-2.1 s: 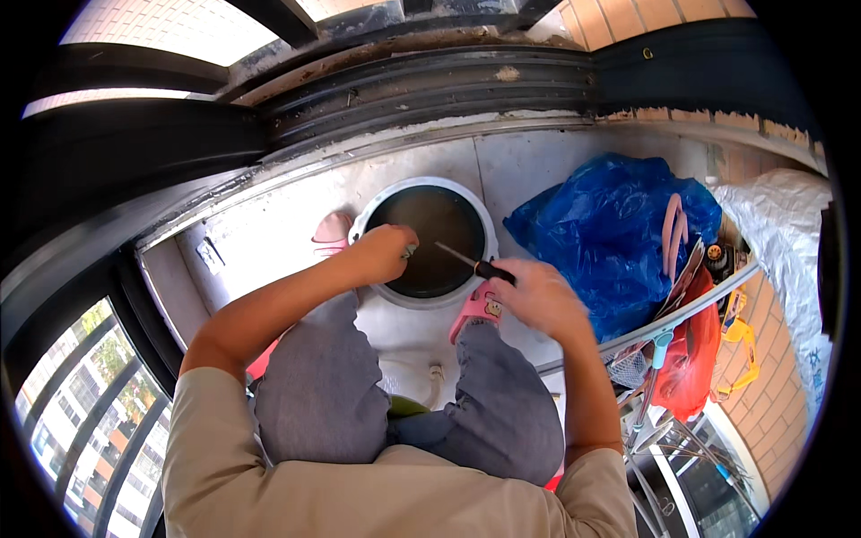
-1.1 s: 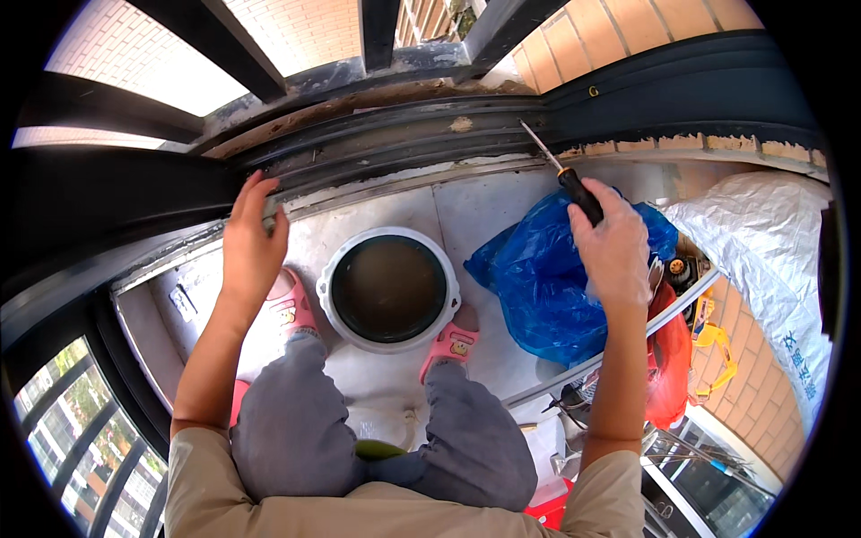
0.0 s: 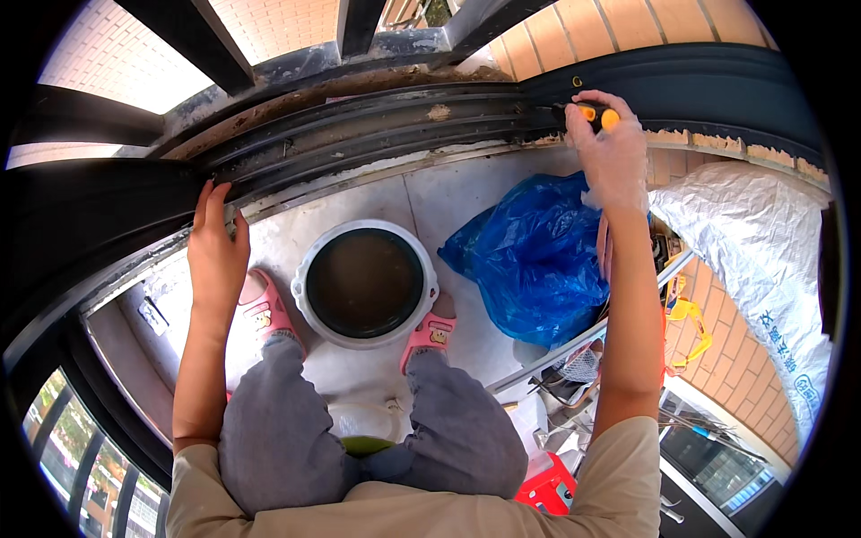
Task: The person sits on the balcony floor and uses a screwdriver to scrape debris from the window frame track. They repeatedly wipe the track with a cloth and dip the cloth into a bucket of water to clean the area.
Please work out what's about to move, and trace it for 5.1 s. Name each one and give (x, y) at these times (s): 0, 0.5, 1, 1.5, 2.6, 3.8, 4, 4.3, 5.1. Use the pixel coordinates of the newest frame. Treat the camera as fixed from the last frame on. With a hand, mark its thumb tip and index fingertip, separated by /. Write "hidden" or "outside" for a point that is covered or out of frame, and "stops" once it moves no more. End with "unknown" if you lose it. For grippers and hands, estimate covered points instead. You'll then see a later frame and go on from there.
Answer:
black and yellow screwdriver: (576, 112) (569, 85) (560, 62) (548, 114) (449, 136) (299, 150) (317, 140) (299, 147) (436, 128)
pale green cloth: (231, 222) (232, 221) (233, 222) (233, 223) (244, 218) (250, 224) (250, 224) (248, 216) (250, 215)
left hand: (233, 213)/(226, 182) (233, 213)/(227, 184) (233, 214)/(227, 184) (233, 215)/(226, 184) (246, 210)/(230, 178) (254, 226)/(242, 197) (253, 226)/(242, 199) (250, 219)/(240, 194) (255, 220)/(245, 192)
right hand: (569, 107)/(581, 98) (550, 81)/(564, 79) (535, 59)/(553, 61) (539, 124)/(549, 108) (487, 159)/(479, 131) (345, 154)/(325, 130) (362, 146)/(343, 122) (344, 150)/(324, 126) (476, 146)/(460, 116)

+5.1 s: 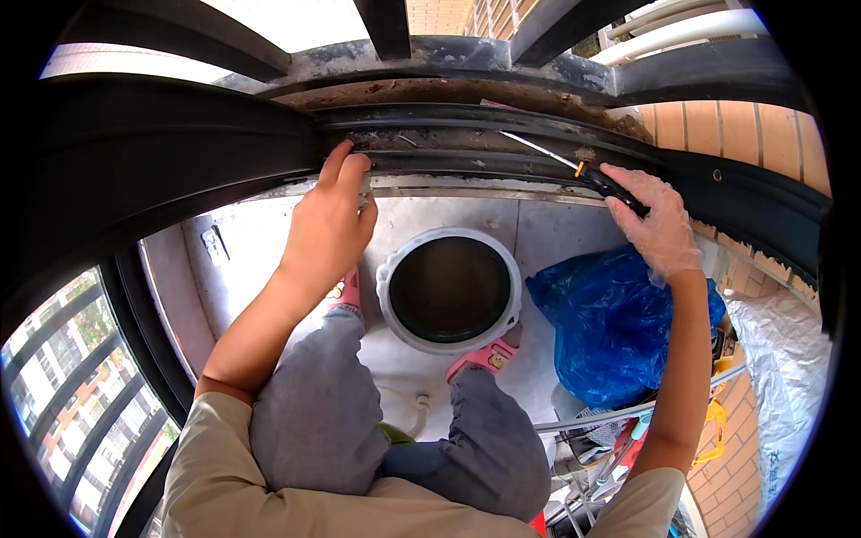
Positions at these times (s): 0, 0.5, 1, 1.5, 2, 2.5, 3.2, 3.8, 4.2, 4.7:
black and yellow screwdriver: (580, 169) (504, 149) (548, 161) (517, 143) (484, 141) (519, 140) (495, 150) (519, 150) (492, 159) (500, 155)
pale green cloth: (365, 191) (358, 184) (353, 175) (351, 174) (353, 176) (350, 186) (369, 180) (371, 175) (378, 182) (387, 179)
left hand: (368, 198)/(367, 166) (362, 188)/(366, 163) (363, 179)/(368, 155) (364, 177)/(368, 153) (365, 182)/(370, 158) (361, 190)/(366, 160) (378, 185)/(385, 157) (383, 181)/(392, 155) (387, 188)/(396, 162) (389, 187)/(402, 157)
right hand: (613, 203)/(606, 166) (548, 182)/(534, 144) (589, 185)/(574, 151) (568, 161)/(551, 132) (533, 148)/(513, 125) (562, 160)/(544, 132) (545, 169)/(524, 139) (562, 175)/(544, 145) (537, 182)/(520, 150) (541, 179)/(526, 148)

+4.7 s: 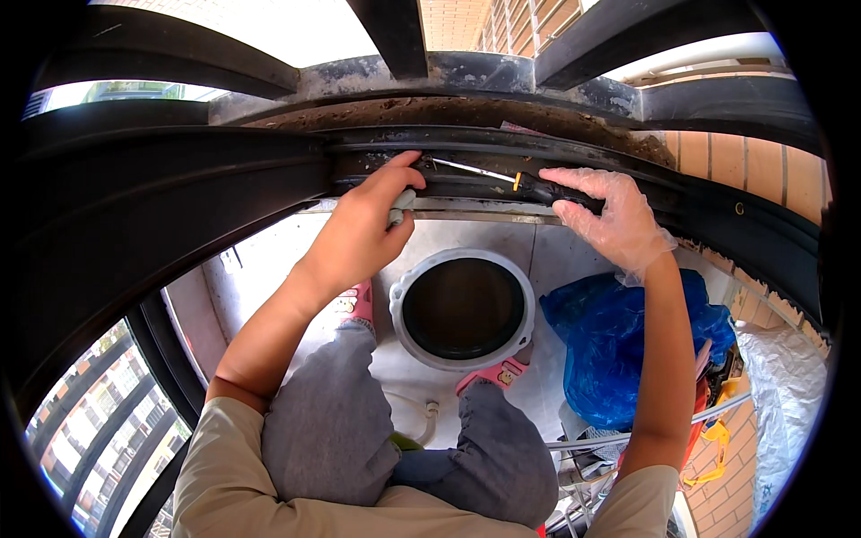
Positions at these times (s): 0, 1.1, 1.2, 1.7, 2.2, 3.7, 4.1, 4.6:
black and yellow screwdriver: (518, 182) (543, 101) (553, 98) (566, 114) (605, 274) (729, 223) (724, 205) (711, 177)
pale green cloth: (401, 204) (493, 119) (496, 108) (491, 70) (358, 222) (344, 229) stops
left hand: (403, 212)/(416, 182) (476, 132)/(494, 100) (477, 120)/(497, 91) (481, 79)/(490, 56) (369, 222)/(376, 197) (344, 230)/(349, 206) stops
right hand: (559, 209)/(545, 174) (560, 164)/(576, 120) (568, 162)/(584, 118) (577, 179)/(597, 137) (615, 329)/(634, 296) (719, 216)/(734, 204) (712, 200)/(730, 186) (688, 173)/(708, 154)

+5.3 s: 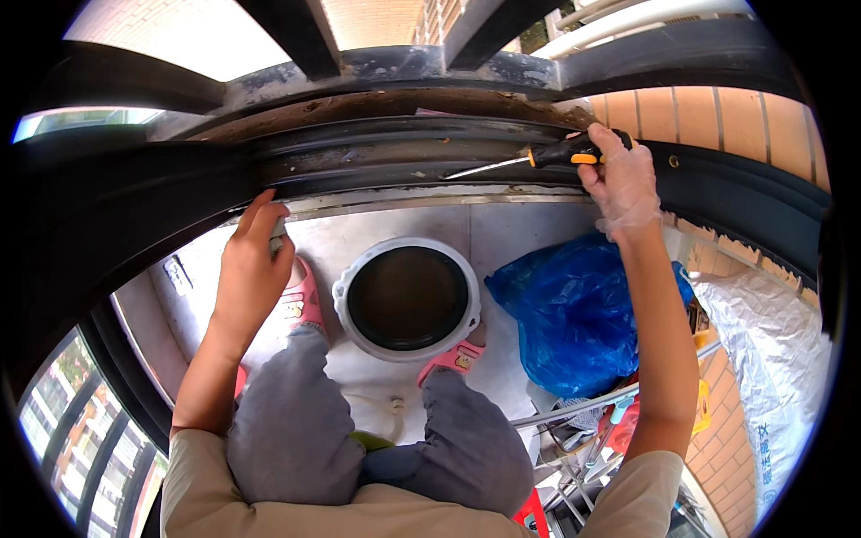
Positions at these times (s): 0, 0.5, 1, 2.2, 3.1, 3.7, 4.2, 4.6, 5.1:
black and yellow screwdriver: (533, 157) (416, 163) (564, 173) (508, 130) (533, 154) (590, 353) (547, 487) (484, 394) (499, 411)
pale green cloth: (278, 233) (284, 234) (287, 230) (351, 191) (371, 113) (410, 292) (386, 266) (374, 273) (381, 259)
left hand: (280, 236)/(281, 211) (283, 240)/(284, 215) (290, 236)/(290, 210) (352, 198)/(364, 162) (374, 116)/(385, 86) (412, 294)/(430, 278) (381, 279)/(389, 256) (390, 258)/(382, 246) (378, 272)/(372, 255)
right hand: (591, 119)/(581, 134) (485, 124)/(482, 132) (617, 158)/(614, 152) (593, 166)/(575, 150) (583, 228)/(610, 207) (623, 428)/(630, 393) (523, 512)/(542, 513) (468, 404)/(478, 401) (489, 446)/(486, 444)

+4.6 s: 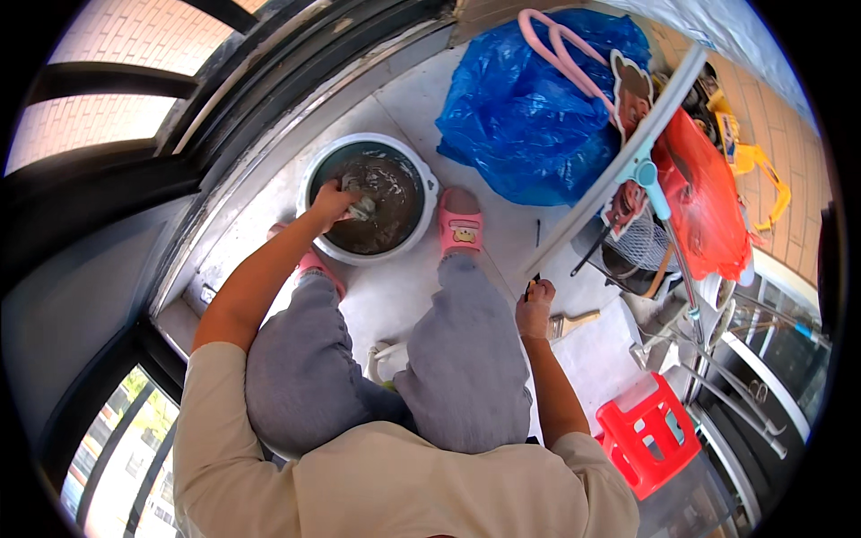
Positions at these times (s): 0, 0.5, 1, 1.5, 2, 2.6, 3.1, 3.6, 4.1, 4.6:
black and yellow screwdriver: (535, 277) (523, 254) stops
pale green cloth: (358, 207) (362, 194) (372, 209) (376, 194) (361, 184) (369, 148) (351, 188) (339, 192) (377, 197) (322, 162)
left hand: (360, 186)/(355, 184) (363, 205)/(356, 198) (365, 193)/(379, 194) (373, 181)/(380, 185) (366, 201)/(358, 181) (355, 164)/(344, 154) (363, 203)/(355, 199) (355, 193)/(352, 189) (351, 155)/(356, 186) (327, 144)/(328, 149)
right hand: (525, 297)/(532, 287) (522, 307)/(519, 308) (384, 196)/(373, 183) (383, 179)/(379, 172) (360, 187)/(359, 169) (382, 133)/(379, 118) (346, 187)/(344, 184) (337, 241)/(359, 234) (363, 184)/(369, 178) (332, 178)/(316, 150)

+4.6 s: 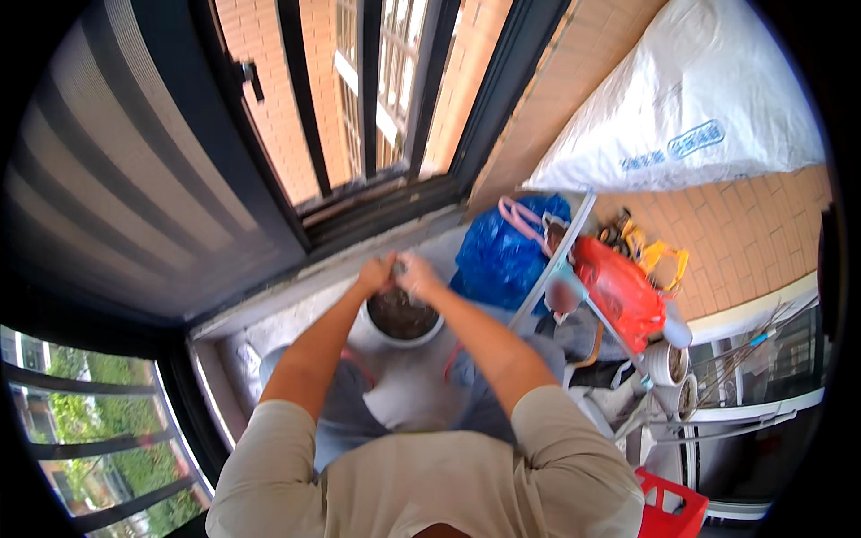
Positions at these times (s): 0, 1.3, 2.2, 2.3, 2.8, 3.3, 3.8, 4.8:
black and yellow screwdriver: hidden hidden (522, 366) (522, 366) (497, 387) (573, 330) (473, 302) (528, 214)
pale green cloth: (397, 270) (416, 234) (407, 259) (404, 268) (436, 264) (484, 282) (442, 301) (411, 279)
left hand: (403, 260)/(397, 268) (410, 214)/(411, 219) (401, 237)/(407, 233) (400, 243)/(405, 240) (413, 237)/(428, 244) (454, 253)/(477, 258) (436, 292)/(445, 289) (343, 271)/(353, 255)
right hand: (403, 278)/(397, 261) (434, 216)/(433, 209) (554, 317)/(555, 324) (544, 367)/(548, 372) (494, 383)/(499, 386) (538, 335)/(551, 320) (463, 326)/(481, 301) (507, 238)/(507, 224)

